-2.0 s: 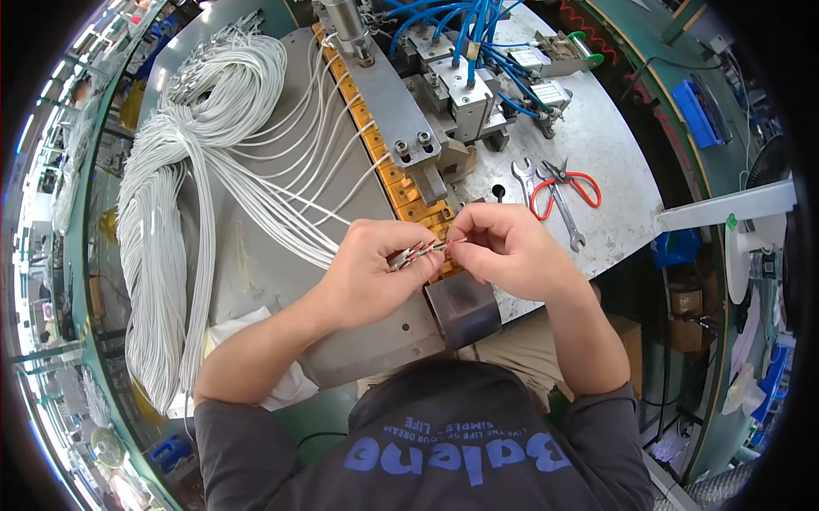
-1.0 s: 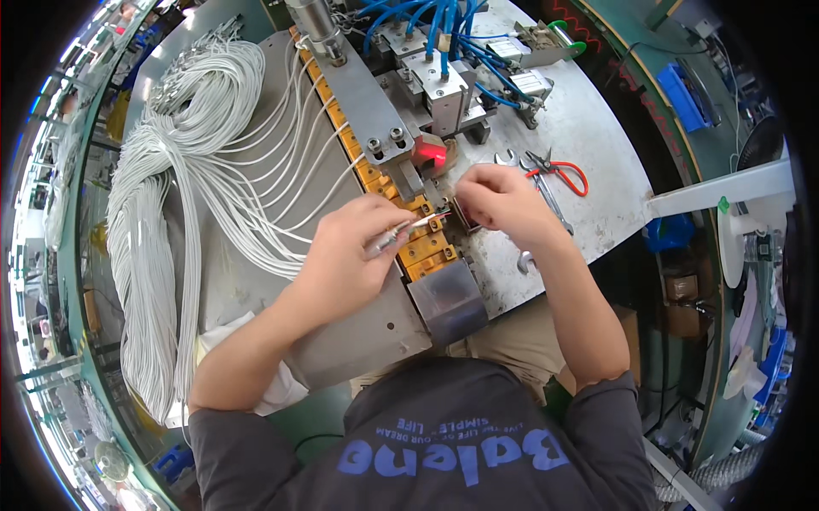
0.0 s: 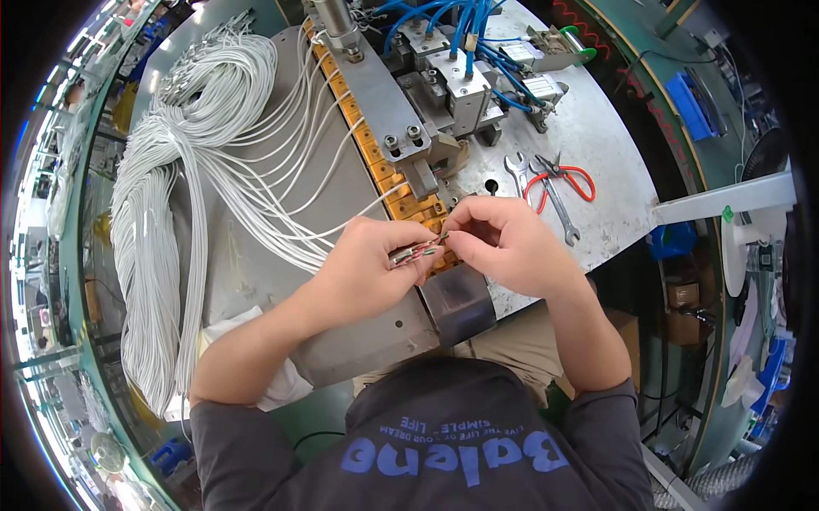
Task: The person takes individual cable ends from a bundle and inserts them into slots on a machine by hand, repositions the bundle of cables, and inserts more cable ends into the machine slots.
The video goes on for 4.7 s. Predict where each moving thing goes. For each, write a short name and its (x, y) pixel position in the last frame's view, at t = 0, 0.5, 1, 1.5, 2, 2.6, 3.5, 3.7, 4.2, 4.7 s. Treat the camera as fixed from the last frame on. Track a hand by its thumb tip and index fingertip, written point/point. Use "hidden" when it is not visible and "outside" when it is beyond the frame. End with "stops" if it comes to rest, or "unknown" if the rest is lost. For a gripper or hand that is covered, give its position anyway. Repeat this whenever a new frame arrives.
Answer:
bunch of white cables: (408, 255) (409, 264) (397, 230) (392, 229) (385, 217) (400, 242) (414, 261) (401, 251) (409, 261) (415, 231)
white cable: (434, 241) (435, 251) (429, 221) (431, 222) (414, 208) (391, 191) stops
white cable: hidden hidden hidden hidden hidden (421, 239) (434, 246) (428, 237) (431, 245) (430, 216)
left hand: (432, 253)/(431, 259) (431, 265)/(432, 264) (409, 234)/(406, 227) (412, 233)/(420, 222) (405, 216)/(406, 208) (427, 234)/(421, 226) (432, 246)/(431, 240) (428, 248)/(428, 249) (431, 257)/(427, 253) (399, 238)/(404, 228)
right hand: (449, 244)/(447, 240) (449, 252)/(454, 254) (459, 210)/(464, 223) (468, 200)/(467, 208) (439, 240)/(441, 238) (443, 235)/(441, 233) (449, 236)/(444, 236) (452, 240)/(449, 240) (448, 248)/(456, 251) (454, 206)/(459, 217)

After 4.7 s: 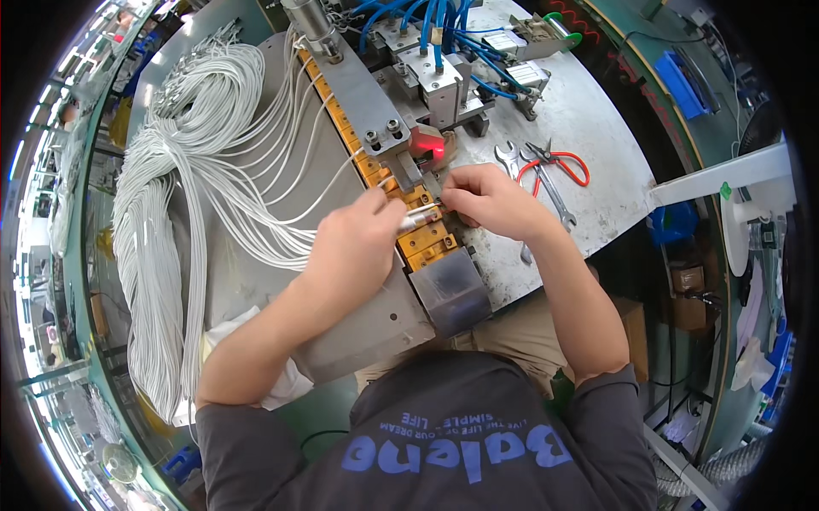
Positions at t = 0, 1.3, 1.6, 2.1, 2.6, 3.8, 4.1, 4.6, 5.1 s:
bunch of white cables: (406, 225) (395, 239) (398, 250) (405, 242) (401, 226) (389, 235) (395, 242) (392, 243) (403, 224)
white cable: (421, 210) (337, 127) stops
white cable: hidden (418, 227) (425, 235) (431, 231) (419, 213) (354, 158) stops
left hand: (390, 233)/(395, 222) (423, 242)/(419, 236) (424, 243)/(422, 236) (411, 245)/(409, 237) (401, 228)/(400, 223) (420, 239)/(409, 255) (426, 239)/(418, 252) (420, 246)/(422, 244) (409, 232)/(402, 228)
right hand: (443, 199)/(450, 209) (442, 231)/(442, 232) (436, 229)/(435, 230) (451, 223)/(458, 232) (447, 196)/(448, 204) (439, 233)/(437, 232) (439, 234)/(442, 235) (436, 232)/(439, 234) (453, 209)/(457, 221)

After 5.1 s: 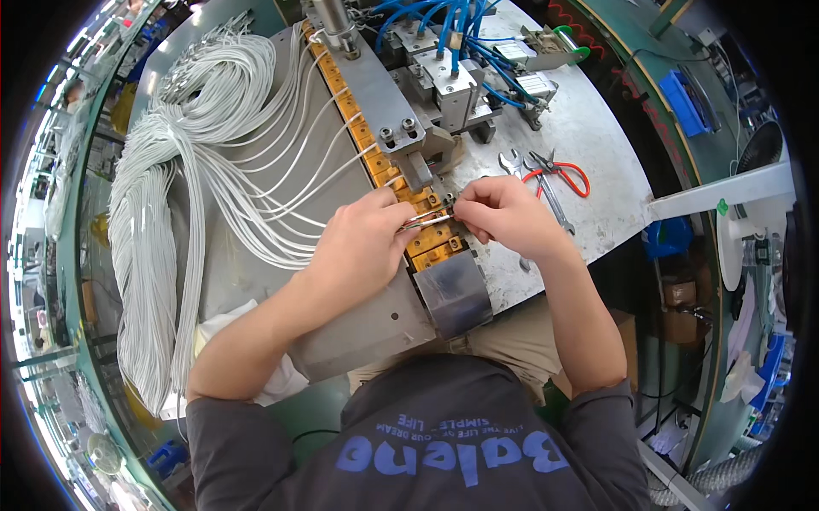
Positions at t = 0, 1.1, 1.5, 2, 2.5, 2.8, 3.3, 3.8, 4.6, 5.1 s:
bunch of white cables: (408, 225) (399, 233) (404, 244) (405, 250) (400, 231) (386, 219) (394, 227) (404, 244) (401, 252) (388, 226)
white cable: (433, 221) (386, 186) stops
white cable: hidden (424, 219) (433, 233) (431, 241) (425, 213) (388, 185) stops
white cable: hidden hidden hidden hidden hidden hidden (425, 222) (429, 232) (423, 244) (423, 212)
left hand: (414, 233)/(407, 229) (425, 230)/(423, 227) (430, 240)/(430, 235) (427, 253)/(425, 248) (402, 229)/(401, 222) (403, 224)/(410, 210) (424, 224)/(418, 218) (432, 240)/(425, 238) (430, 251)/(425, 253) (404, 222)/(402, 215)
right hand: (458, 213)/(461, 225) (447, 226)/(445, 225) (443, 229)/(443, 232) (449, 239)/(456, 245) (449, 200)/(452, 211) (458, 203)/(455, 206) (444, 222)/(441, 220) (444, 233)/(444, 234) (444, 240)/(450, 244) (453, 200)/(458, 212)

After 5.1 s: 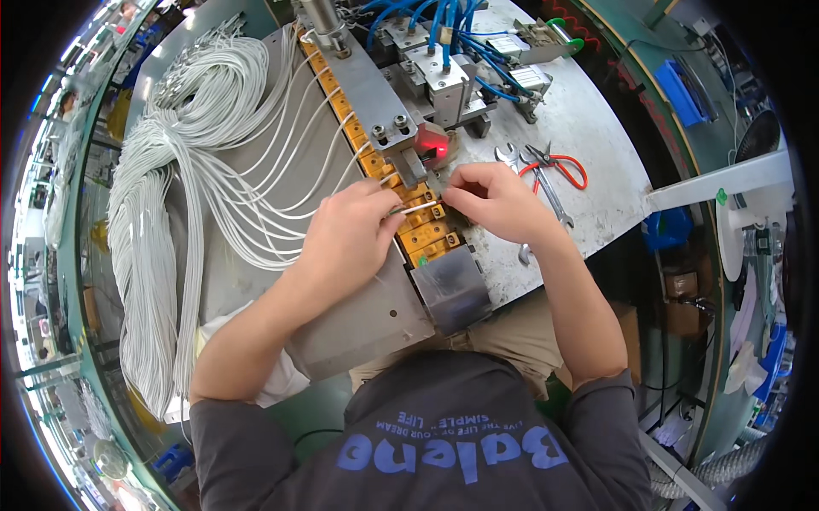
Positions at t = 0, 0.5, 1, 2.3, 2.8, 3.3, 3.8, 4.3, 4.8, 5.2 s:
bunch of white cables: (384, 222) (381, 216) (370, 217) (377, 235) (393, 225) (388, 216) (342, 186) (386, 237) (390, 243) (395, 230)
white cable: hidden hidden (416, 210) (407, 227) (423, 209) (365, 166) hidden hidden hidden hidden
white cable: hidden hidden hidden hidden hidden (411, 202) (403, 206) (418, 227) (418, 230) (428, 221)
left hand: (400, 218)/(398, 211) (397, 218)/(406, 206) (401, 200)/(402, 188) (394, 232)/(394, 229) (396, 226)/(398, 216) (404, 217)/(415, 194) (387, 187)/(391, 165) (421, 237)/(417, 244) (420, 241)/(421, 237) (410, 234)/(406, 226)
right hand: (449, 194)/(455, 206) (453, 188)/(452, 197) (440, 207)/(440, 208) (434, 223)/(433, 230) (444, 195)/(447, 206) (427, 213)/(426, 215) (437, 206)/(434, 206) (440, 230)/(437, 227) (438, 226)/(438, 229) (453, 214)/(457, 225)

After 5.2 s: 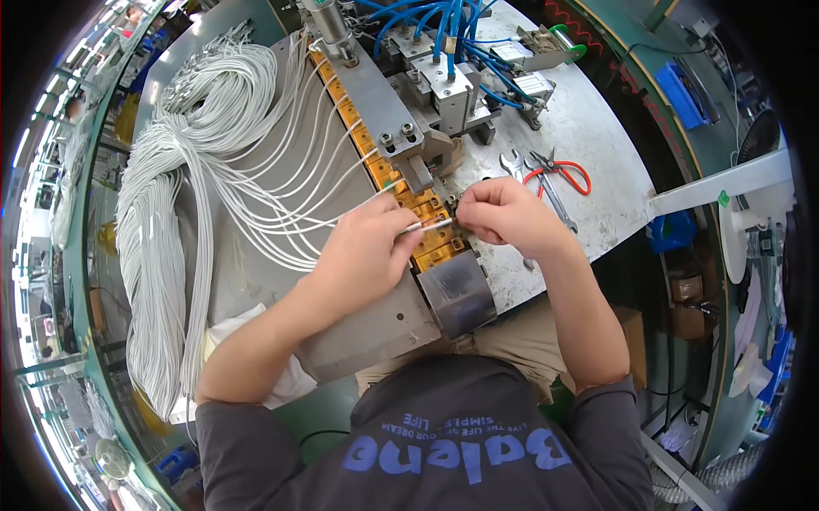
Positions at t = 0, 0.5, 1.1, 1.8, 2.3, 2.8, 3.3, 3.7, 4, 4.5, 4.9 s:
bunch of white cables: (402, 234) (408, 231) (383, 207) (402, 241) (400, 247) (411, 227) (412, 234) (383, 208) (395, 227) (404, 241) (401, 251)
white cable: (434, 225) (429, 212) (401, 188) (365, 158) stops
white cable: hidden hidden (432, 203) (428, 235) (426, 237) (436, 222) (429, 215) (410, 201) (390, 186) stops
white cable: hidden hidden hidden hidden hidden hidden hidden (410, 221) (420, 218) (428, 231) (425, 241)
left hand: (417, 238)/(413, 230) (402, 231)/(406, 219) (408, 204)/(413, 190) (428, 238)/(428, 236) (428, 244)/(428, 240) (419, 233)/(411, 229) (404, 233)/(408, 218) (404, 220)/(410, 195) (413, 219)/(418, 214) (426, 229)/(428, 230) (429, 253)/(430, 253)
right hand: (458, 218)/(463, 228) (450, 198)/(450, 211) (437, 210)/(436, 209) (448, 230)/(447, 231) (448, 227)/(445, 230) (457, 215)/(465, 226) (457, 188)/(463, 200) (429, 213)/(427, 213) (446, 217)/(442, 214) (441, 221)/(442, 224) (442, 235)/(446, 239)

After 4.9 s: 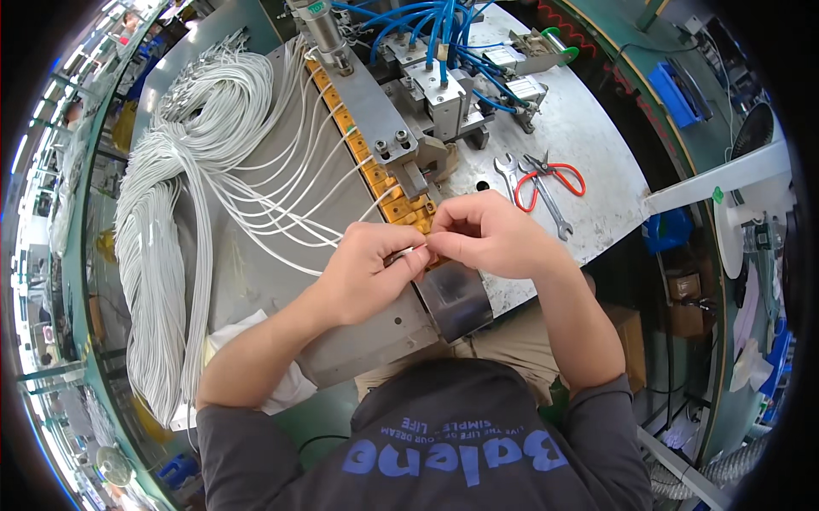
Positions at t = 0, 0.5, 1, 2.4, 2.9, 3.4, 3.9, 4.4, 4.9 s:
bunch of white cables: (398, 257) (394, 223) (386, 244) (398, 247) (392, 251) (402, 257) (392, 269) (405, 233) (409, 240)
white cable: (421, 247) (412, 212) hidden (384, 194) (384, 194) (384, 194) (384, 194) hidden hidden
white cable: hidden hidden hidden (427, 237) (423, 239) (431, 252) (427, 216) (409, 206) (386, 193)
left hand: (425, 259)/(426, 258) (397, 229)/(396, 224) (387, 240)/(402, 205) (426, 246)/(424, 239) (421, 245)/(420, 241) (420, 254)/(422, 248) (398, 242)/(398, 232) (411, 233)/(413, 218) (421, 242)/(423, 243)
right hand: (438, 240)/(442, 244) (445, 206)/(453, 216) (444, 201)/(444, 209) (438, 232)/(438, 236) (438, 235)/(438, 238) (447, 239)/(454, 246) (444, 207)/(448, 217) (430, 228)/(429, 225) (444, 238)/(443, 237)

